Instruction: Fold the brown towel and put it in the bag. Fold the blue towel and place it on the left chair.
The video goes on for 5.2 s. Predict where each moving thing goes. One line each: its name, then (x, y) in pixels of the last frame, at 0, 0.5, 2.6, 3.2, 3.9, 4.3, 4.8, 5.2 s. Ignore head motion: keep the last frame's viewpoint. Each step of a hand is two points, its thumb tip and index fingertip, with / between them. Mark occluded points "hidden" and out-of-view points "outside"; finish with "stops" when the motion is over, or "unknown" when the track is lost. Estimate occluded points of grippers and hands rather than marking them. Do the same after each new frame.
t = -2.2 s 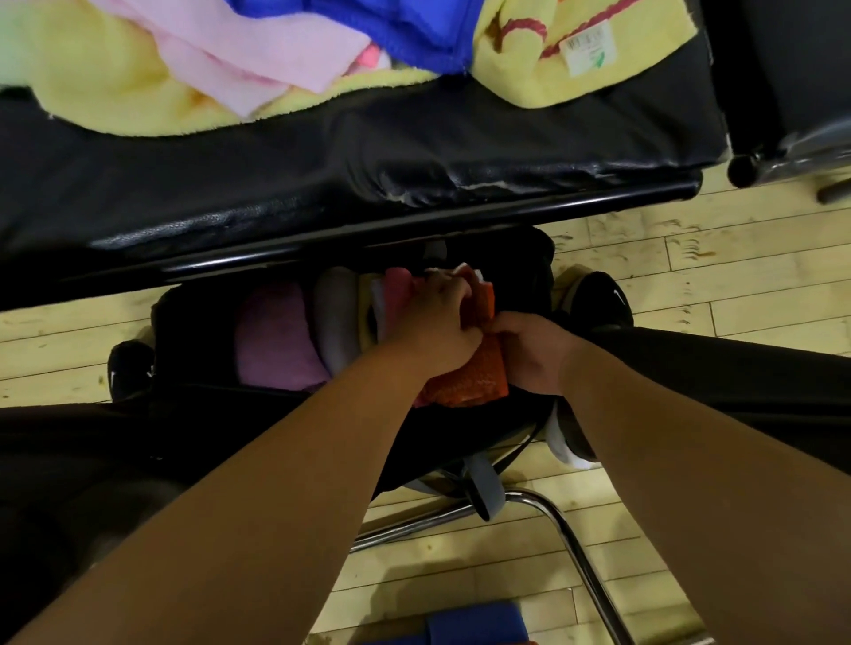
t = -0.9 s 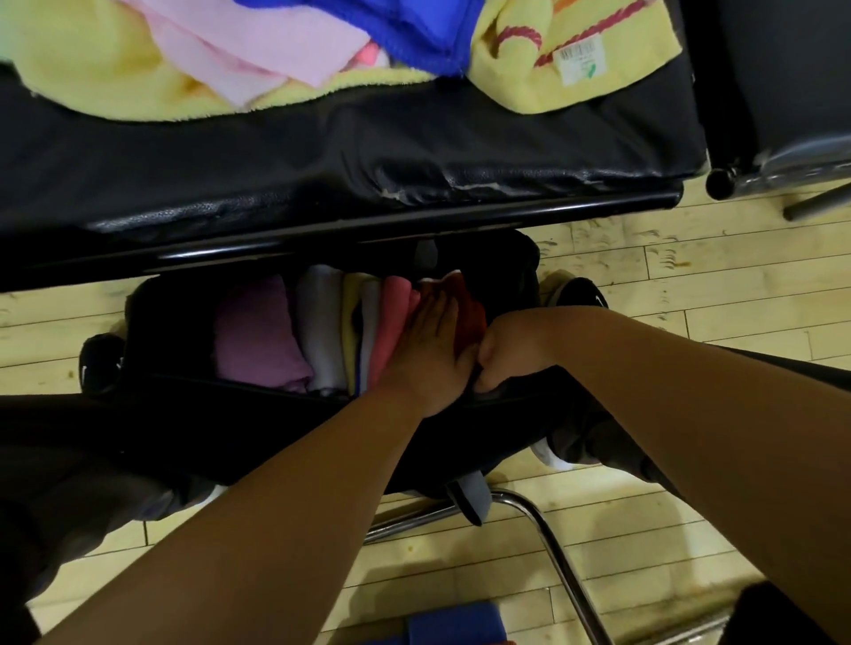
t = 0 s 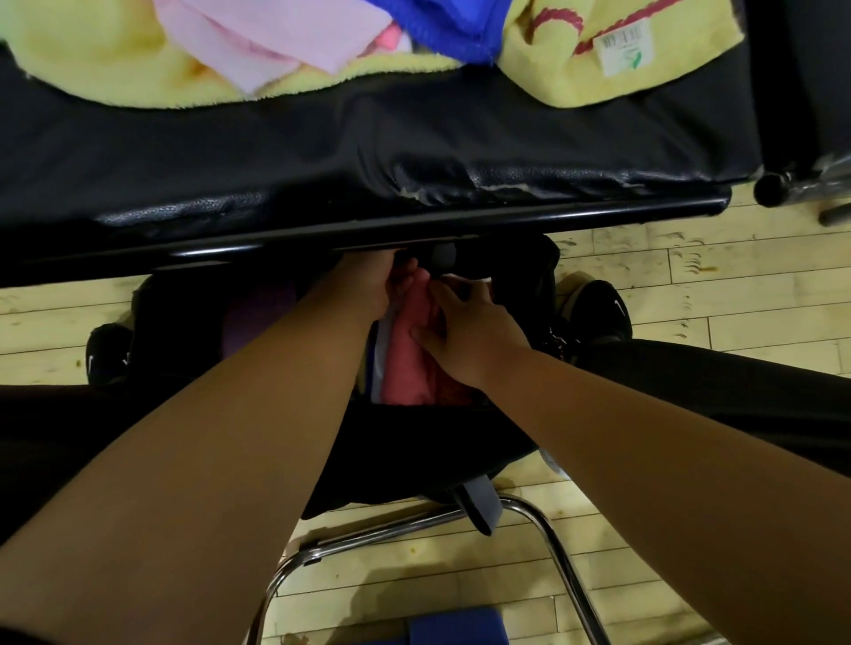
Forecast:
brown towel: (456, 388) (479, 311) (483, 382) stops
folded coral-red towel: (410, 346) (397, 350) (446, 358) (432, 353) (428, 359) (420, 359) (428, 358) (428, 358)
left hand: (404, 246)/(408, 251) (385, 223)/(399, 225) (442, 337)/(421, 323) (410, 322)/(397, 330) (399, 328)/(378, 334) (373, 347)/(371, 355) (353, 308)/(347, 336) (145, 92)/(175, 167)
right hand: (413, 329)/(426, 283) (395, 332)/(419, 286) (448, 306)/(460, 321) (450, 325)/(459, 335) (421, 331)/(428, 335) (417, 327)/(422, 327) (443, 322)/(443, 315) (368, 113)/(389, 163)

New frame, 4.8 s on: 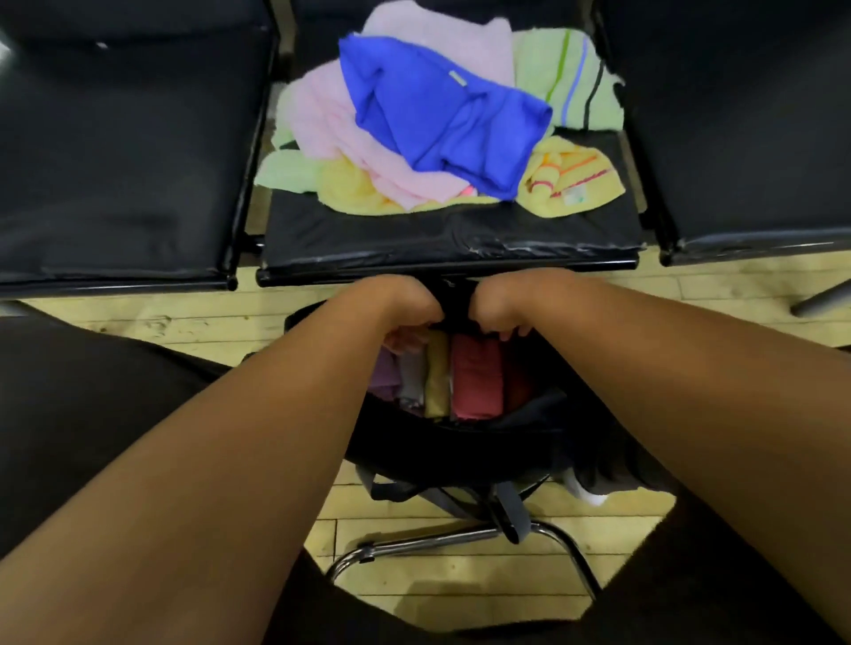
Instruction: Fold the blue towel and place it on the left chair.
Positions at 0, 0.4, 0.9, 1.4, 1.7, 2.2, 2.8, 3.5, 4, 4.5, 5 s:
blue towel: (441, 117) (441, 117) (441, 117) (432, 108) (455, 134) (446, 143) (462, 107) (407, 169) (430, 179) (416, 201) (429, 181)
left hand: (436, 317)/(431, 333) (418, 200)/(410, 221) (419, 143)/(431, 132) (427, 107)/(424, 129) (457, 126)/(450, 144) (384, 74)/(422, 72) (416, 99)/(389, 120) outside (285, 86)/(305, 68) (371, 82)/(373, 52) (349, 55)/(367, 33)
right hand: (488, 328)/(487, 329) (469, 208)/(472, 226) (474, 160)/(476, 175) (460, 78)/(463, 110) (448, 94)/(452, 113) (469, 13)/(479, 75) outside outside outside (412, 6)/(393, 40) outside/(400, 9)

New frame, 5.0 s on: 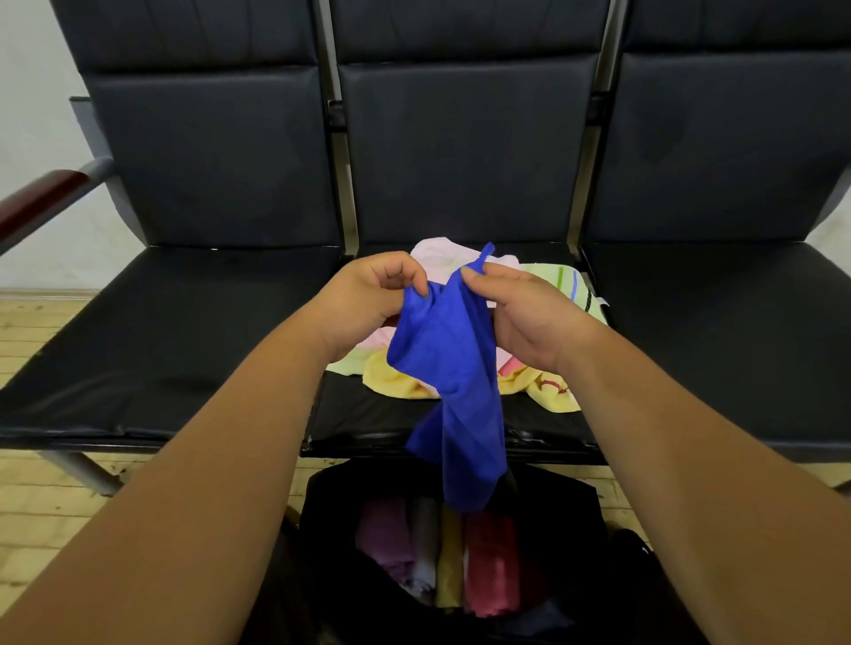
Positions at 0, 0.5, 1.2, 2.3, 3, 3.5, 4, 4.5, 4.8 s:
blue towel: (456, 372) (457, 383) (458, 377) (433, 384) (455, 371) (434, 341) (450, 303) (424, 313) (448, 314)
left hand: (409, 304)/(425, 299) (408, 309)/(427, 305) (433, 276)/(427, 288) (418, 286)/(427, 290) (422, 301)/(396, 315) (392, 242)/(403, 243) (421, 245)/(441, 259) (365, 240)/(395, 256) (432, 298)/(428, 273)
right hand: (460, 275)/(447, 279) (462, 286)/(439, 295) (469, 261)/(468, 283) (443, 282)/(434, 298) (474, 259)/(472, 284) (492, 229)/(477, 217) (523, 219)/(505, 227) (459, 279)/(444, 287) (474, 263)/(467, 270)

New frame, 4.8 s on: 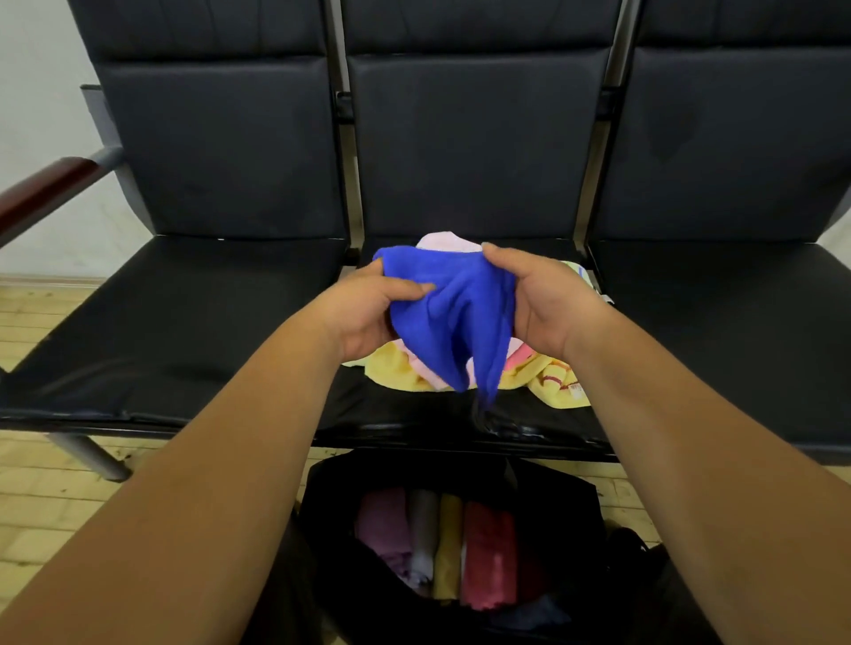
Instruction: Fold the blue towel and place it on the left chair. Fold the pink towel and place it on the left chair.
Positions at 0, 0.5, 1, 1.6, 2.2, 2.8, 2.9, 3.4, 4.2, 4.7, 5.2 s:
blue towel: (451, 306) (457, 317) (437, 305) (429, 339) (429, 286) (411, 302) (401, 307) (290, 344) (247, 373) (235, 385) (235, 385)
light pink towel: (445, 242) (445, 242) (445, 242) (445, 242) (445, 242) (445, 242) (445, 242) (445, 242) (445, 242) (445, 242) (392, 283)
left hand: (434, 288)/(432, 265) (412, 308)/(422, 274) (391, 282)/(394, 277) (410, 288)/(419, 299) (386, 292)/(401, 256) (376, 304)/(384, 292) (368, 317)/(377, 302) (269, 372)/(261, 368) (238, 372)/(229, 369) (409, 343)/(417, 332) (455, 373)/(449, 375)
right hand: (478, 255)/(471, 262) (476, 274)/(473, 264) (471, 289)/(472, 283) (458, 290)/(454, 297) (471, 285)/(467, 262) (451, 274)/(456, 252) (438, 284)/(447, 275) (332, 306)/(334, 296) (306, 326)/(289, 320) (444, 332)/(446, 339) (484, 364)/(478, 363)

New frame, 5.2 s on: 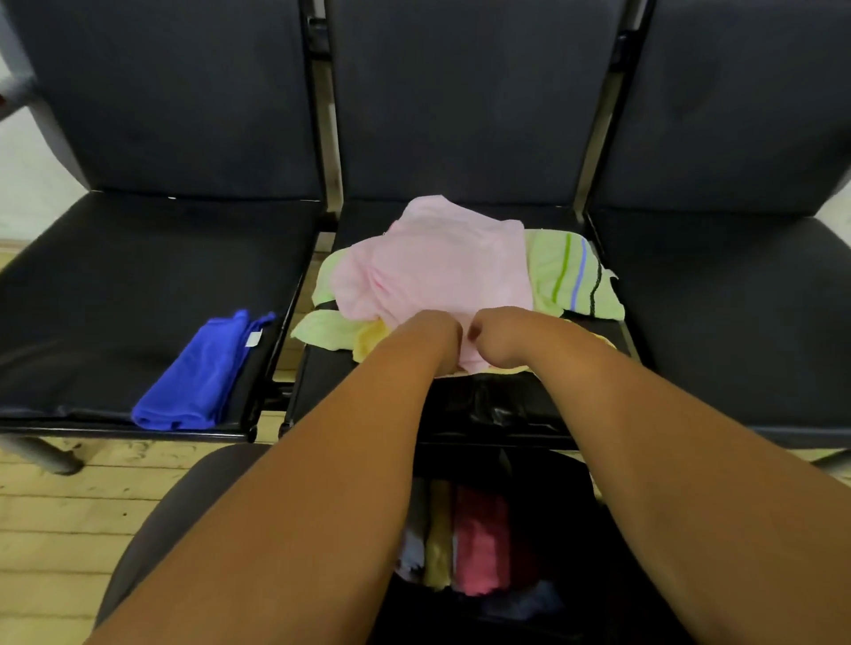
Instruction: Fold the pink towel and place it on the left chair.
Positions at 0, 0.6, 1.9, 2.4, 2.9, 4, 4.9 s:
light pink towel: (445, 273) (457, 270) (453, 289) (465, 258) (455, 264) (455, 251) hidden
left hand: (455, 358)/(451, 361) (437, 250)/(443, 242) (425, 329)/(438, 329) (473, 275)/(454, 268) (445, 230)/(425, 260) (280, 177)/(304, 204) unknown
right hand: (488, 348)/(479, 346) (482, 268)/(473, 275) (514, 352)/(515, 357) (494, 218)/(482, 250) (458, 282)/(479, 295) (609, 159)/(574, 166) unknown

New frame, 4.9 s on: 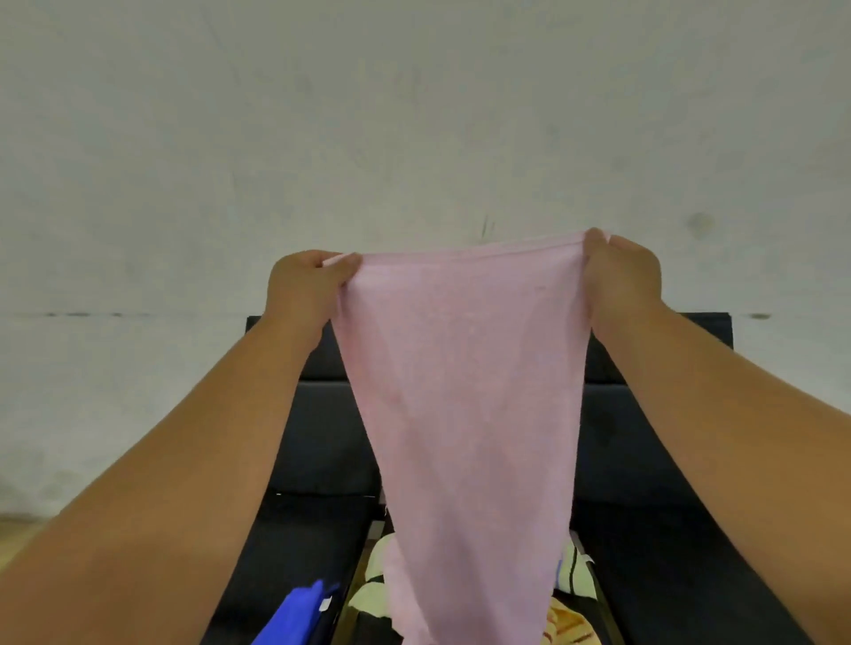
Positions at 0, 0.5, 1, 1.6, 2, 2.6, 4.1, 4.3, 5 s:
light pink towel: (468, 432) (458, 440) (460, 459) (468, 489) (476, 483) (471, 488) (481, 439) (477, 448) (451, 535)
left hand: (357, 254)/(350, 263) (358, 258)/(342, 280) (427, 282)/(426, 301) (371, 326)/(371, 329) (459, 305)/(455, 318) (458, 288)/(477, 316) (438, 264)/(446, 265) (432, 275)/(435, 278) (423, 427)/(443, 433)
right hand: (599, 236)/(586, 258) (561, 255)/(576, 270) (487, 286)/(492, 290) (554, 335)/(564, 325) (487, 305)/(479, 306) (477, 312)/(469, 335) (545, 287)/(525, 283) (526, 307)/(470, 351) (483, 390)/(458, 393)

